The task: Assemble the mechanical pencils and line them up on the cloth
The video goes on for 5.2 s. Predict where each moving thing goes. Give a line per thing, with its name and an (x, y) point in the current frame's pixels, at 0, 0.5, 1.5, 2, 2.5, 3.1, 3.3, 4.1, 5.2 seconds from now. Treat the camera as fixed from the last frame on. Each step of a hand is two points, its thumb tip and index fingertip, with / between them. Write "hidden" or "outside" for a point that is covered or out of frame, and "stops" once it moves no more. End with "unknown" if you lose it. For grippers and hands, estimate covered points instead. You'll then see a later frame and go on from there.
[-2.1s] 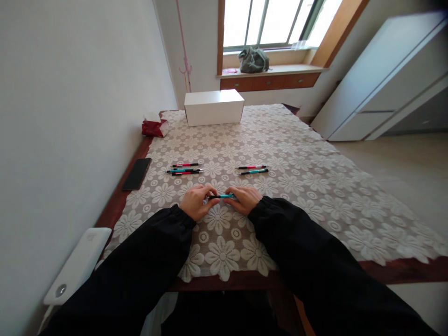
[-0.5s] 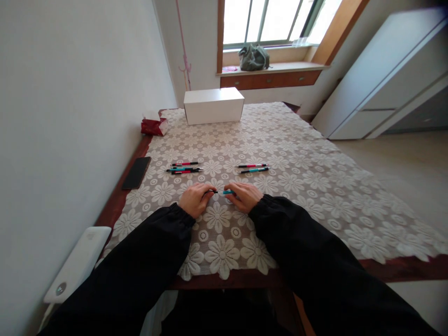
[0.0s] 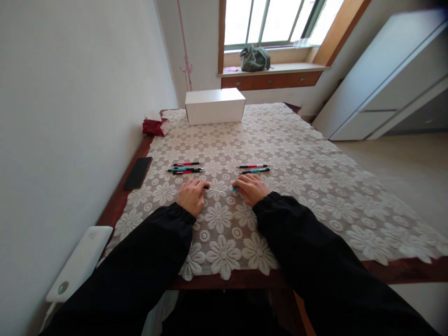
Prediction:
thin white refill tube: (223, 192) (223, 195) (222, 195) (223, 196) (225, 198) (227, 199) (231, 201) stops
left hand: (204, 191)/(210, 189) (205, 192)/(213, 191) (210, 194)/(216, 192) (206, 191)/(209, 188) (214, 201)/(213, 200) (207, 194)/(210, 194) (208, 194)/(211, 193) (208, 202)/(211, 200) (205, 198)/(212, 193)
right hand: (238, 189)/(233, 190) (240, 190)/(231, 192) (230, 194)/(230, 196) (235, 194)/(233, 196) (238, 197)/(236, 198) (237, 190)/(236, 191) (242, 185)/(236, 185) (236, 196)/(238, 197) (245, 181)/(239, 178)

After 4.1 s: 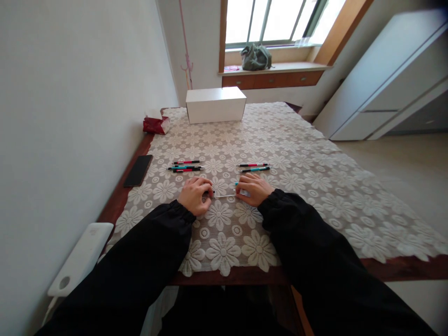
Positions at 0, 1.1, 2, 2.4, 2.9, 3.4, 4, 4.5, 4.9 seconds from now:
right hand: (237, 194)/(239, 195) (246, 179)/(240, 177) (236, 190)/(236, 191) (237, 192)/(236, 192) (241, 195)/(240, 194) (240, 198)/(240, 198) (245, 184)/(241, 180) (242, 184)/(242, 184) (243, 186)/(241, 184)

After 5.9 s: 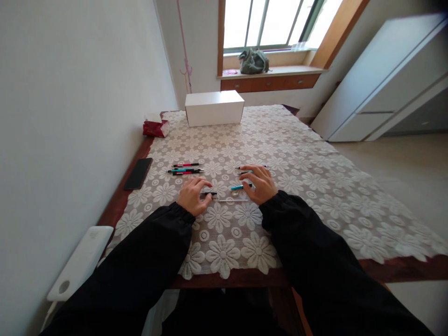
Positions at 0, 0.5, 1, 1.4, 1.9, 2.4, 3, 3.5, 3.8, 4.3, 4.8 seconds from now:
left hand: (209, 196)/(211, 188) (209, 197)/(211, 189) (209, 199)/(212, 192) (209, 197)/(212, 191) (209, 196)/(212, 190) (209, 199)/(213, 193) (219, 208)/(227, 198) (220, 204)/(227, 190) (215, 196)/(219, 190) (207, 200)/(217, 194) (217, 204)/(221, 200)
right hand: (243, 184)/(238, 182) (243, 188)/(238, 185) (241, 191)/(235, 187) (240, 188)/(236, 185) (240, 187)/(237, 187) (243, 189)/(241, 188) (237, 195)/(236, 195) (234, 189)/(233, 189) (243, 179)/(244, 167) (241, 181)/(241, 172) (240, 185)/(236, 178)

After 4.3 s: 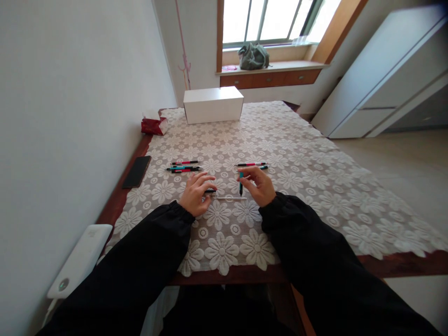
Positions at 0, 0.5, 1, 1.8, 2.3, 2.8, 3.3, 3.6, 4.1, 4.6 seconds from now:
blue pencil barrel: (241, 183) (240, 179) (238, 177) (242, 177) (241, 181) (234, 189) (231, 190) (230, 193) (230, 193) (236, 191)
thin white refill tube: (230, 198) (230, 198) (229, 200) (211, 187) (213, 185) (218, 189) (220, 189) (219, 192) (220, 193) (222, 189)
left hand: (206, 198)/(216, 191) (216, 201)/(220, 197) (218, 199)/(219, 199) (211, 188)/(211, 189) (208, 187)/(209, 187) (214, 191)/(215, 192) stops
right hand: (240, 178)/(240, 169) (239, 182)/(235, 176) (239, 181)/(233, 177) (243, 179)/(236, 178) (239, 184)/(234, 183) (231, 190)/(225, 190) (228, 192)/(226, 191) (227, 195)/(225, 194) (227, 196)/(225, 194) (230, 191)/(225, 189)

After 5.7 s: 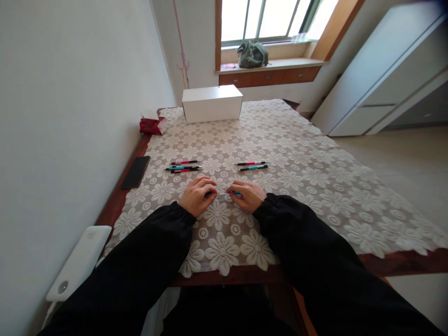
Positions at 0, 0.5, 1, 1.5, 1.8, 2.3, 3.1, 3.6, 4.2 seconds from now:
black pencil grip section: (209, 193) (211, 192) (210, 190) (208, 183) (209, 184) (213, 189) (216, 193) stops
thin white refill tube: (223, 193) (224, 188) (232, 172) (222, 184) (222, 185) (223, 189) hidden hidden hidden
left hand: (216, 194)/(216, 195) (207, 184)/(212, 182) (211, 192)/(212, 191) (210, 185)/(212, 182) (210, 186)/(213, 184) (214, 189)/(216, 188) (220, 197)/(219, 194) stops
right hand: (230, 195)/(226, 195) (228, 190)/(225, 189) (237, 180)/(233, 177) (231, 188)/(226, 187) (233, 189)/(226, 187) (231, 192)/(224, 190) (225, 198)/(223, 195) stops

